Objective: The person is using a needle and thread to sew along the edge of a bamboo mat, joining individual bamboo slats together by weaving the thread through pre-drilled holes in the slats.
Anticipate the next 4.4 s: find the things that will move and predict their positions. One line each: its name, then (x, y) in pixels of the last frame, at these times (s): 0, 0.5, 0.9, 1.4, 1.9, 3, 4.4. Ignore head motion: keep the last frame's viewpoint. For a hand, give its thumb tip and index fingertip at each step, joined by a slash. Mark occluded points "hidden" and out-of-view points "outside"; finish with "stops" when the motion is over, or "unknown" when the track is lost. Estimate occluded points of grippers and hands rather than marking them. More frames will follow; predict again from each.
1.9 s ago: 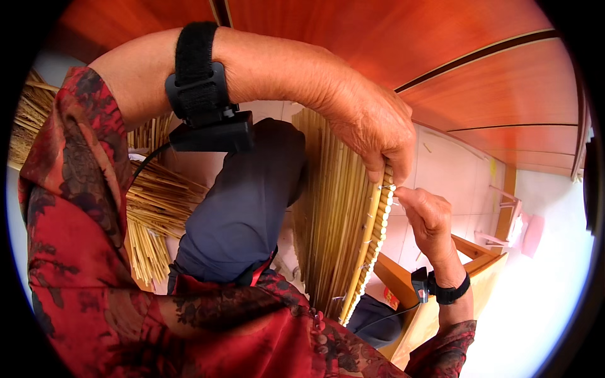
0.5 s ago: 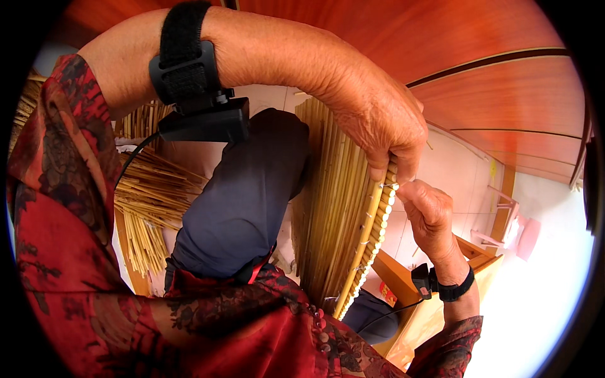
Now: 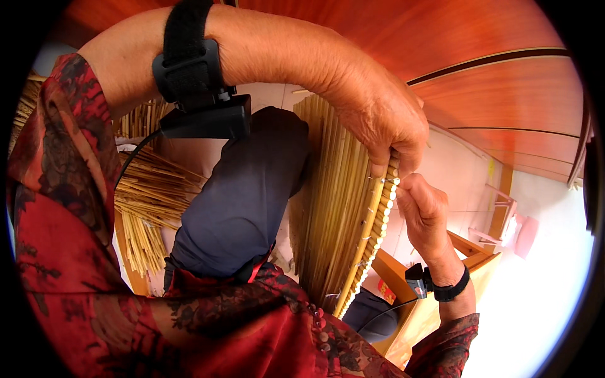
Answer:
bamboo slat mat: (337, 210) (342, 218) (339, 227) (341, 224) (344, 220) (457, 180) (382, 204)
needle with white thread: (390, 180) (394, 192) (384, 197) (370, 193) (349, 169) (472, 223) (493, 315)
left hand: (368, 173)/(378, 170) (371, 178)/(384, 177) (365, 189)/(380, 183) (367, 182)/(375, 175) (368, 174)/(383, 170) (511, 115)/(511, 89) (411, 126)/(400, 105)
right hand: (392, 193)/(394, 189) (406, 205)/(397, 193) (397, 205)/(389, 196) (382, 198)/(395, 154) (369, 180)/(400, 134) (460, 227)/(465, 233) (517, 322)/(507, 319)

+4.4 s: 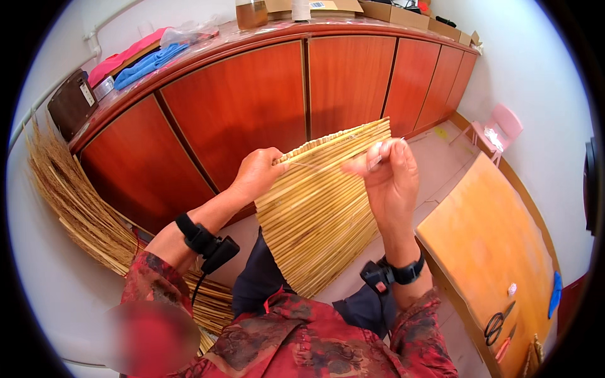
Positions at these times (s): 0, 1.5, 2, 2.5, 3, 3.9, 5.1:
bamboo slat mat: (317, 208) (354, 224) (353, 222) (357, 226) (351, 212) (342, 225) (348, 218)
needle with white thread: (364, 163) (318, 243) (329, 248) (326, 245) (334, 214) (349, 217) (331, 215)
left hand: (286, 166)/(281, 163) (314, 246)/(317, 228) (317, 254)/(317, 234) (321, 252)/(321, 234) (318, 238)/(323, 219) (305, 265)/(305, 240) (309, 244)/(307, 224)
right hand: (403, 141)/(384, 151) (322, 241)/(323, 241) (336, 247)/(329, 251) (331, 241)/(325, 255) (341, 207)/(331, 221) (361, 211)/(349, 216) (335, 225)/(333, 217)

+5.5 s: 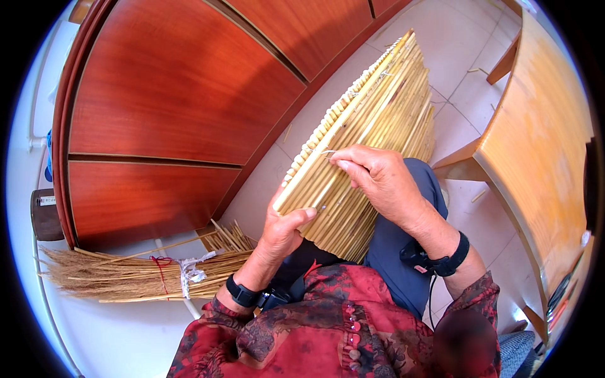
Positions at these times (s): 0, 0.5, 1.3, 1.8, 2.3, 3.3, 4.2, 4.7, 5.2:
bamboo slat mat: (361, 142) (364, 141) (398, 165) (397, 161) (390, 160) stops
needle with white thread: (328, 154) (329, 156) (399, 202) (427, 231) (417, 224) (410, 221) stops
left hand: (313, 211)/(306, 171) (314, 215)/(308, 170) (360, 262)/(365, 207) (386, 281)/(386, 227) (384, 282)/(378, 222) (384, 277)/(373, 218) (380, 277)/(375, 218) (383, 278)/(374, 216) (380, 274)/(371, 214)
right hand: (339, 166)/(336, 163) (345, 165)/(339, 158) (399, 225)/(390, 210) (432, 236)/(421, 228) (425, 226)/(416, 221) (414, 224)/(407, 220) (425, 231)/(409, 221) (423, 228)/(408, 222) unknown

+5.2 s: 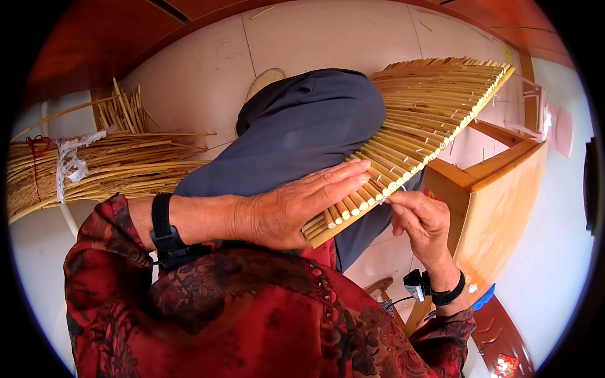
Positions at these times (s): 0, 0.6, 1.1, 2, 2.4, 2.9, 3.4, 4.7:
bamboo slat mat: (409, 130) (411, 129) (406, 144) (385, 151) (384, 154) (376, 157) (376, 152) (416, 153)
needle with white thread: (387, 200) (388, 199) (395, 225) (373, 219) (367, 221) (370, 231) (371, 221) (431, 166)
left hand: (325, 233)/(368, 177) (327, 231)/(367, 178) (325, 234)/(373, 197) (307, 227)/(353, 200) (308, 230)/(357, 197) (302, 230)/(355, 207) (296, 222)/(359, 199) (324, 168)/(385, 150)

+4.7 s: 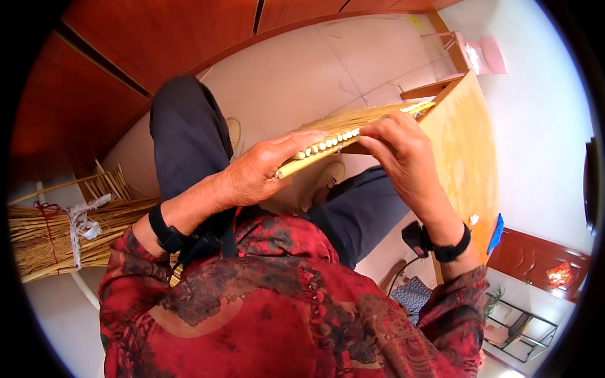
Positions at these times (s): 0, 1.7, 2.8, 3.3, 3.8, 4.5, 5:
bamboo slat mat: (348, 130) (317, 131) (284, 157) (292, 155) (288, 155) (306, 146) (319, 142)
needle with white thread: (362, 133) (357, 82) (316, 151) (316, 139) (307, 124) (320, 124) (302, 41)
left hand: (293, 168)/(326, 137) (293, 178)/(317, 145) (293, 209)/(309, 180) (293, 207)/(310, 183) (294, 211)/(314, 175) (288, 200)/(317, 156) (271, 187)/(308, 144)

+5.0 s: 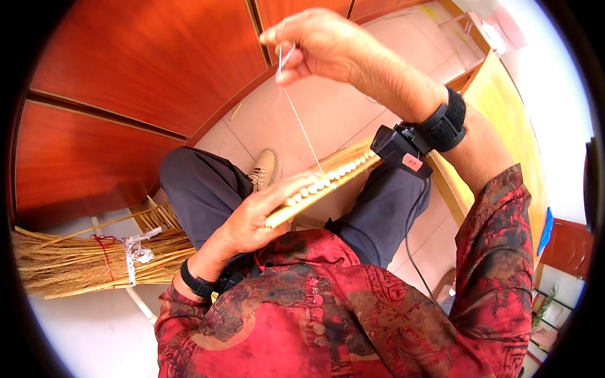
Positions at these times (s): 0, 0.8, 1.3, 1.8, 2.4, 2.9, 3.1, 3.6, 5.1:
bamboo slat mat: (326, 175) (326, 176) (305, 190) (308, 188) (339, 112) (337, 68) (320, 105) (313, 197) (293, 148)
needle with white thread: (288, 85) (385, 156) (286, 154) (291, 168) (426, 45) (413, 37) (417, 96) (397, 142) hidden
left hand: (289, 220)/(314, 180) (311, 235)/(330, 194) (325, 235)/(343, 199) (322, 240)/(341, 206) (338, 73)/(363, 50) (276, 37)/(334, 21) (247, 101)/(294, 73) (236, 171)/(282, 158) (241, 199)/(271, 169)
right hand: (262, 34)/(258, 44) (421, 125)/(419, 117) (263, 124)/(277, 153) (245, 137)/(265, 158) (465, 42)/(454, 55) (457, 41)/(442, 51) (462, 94)/(452, 102) (452, 136)/(454, 133) unknown

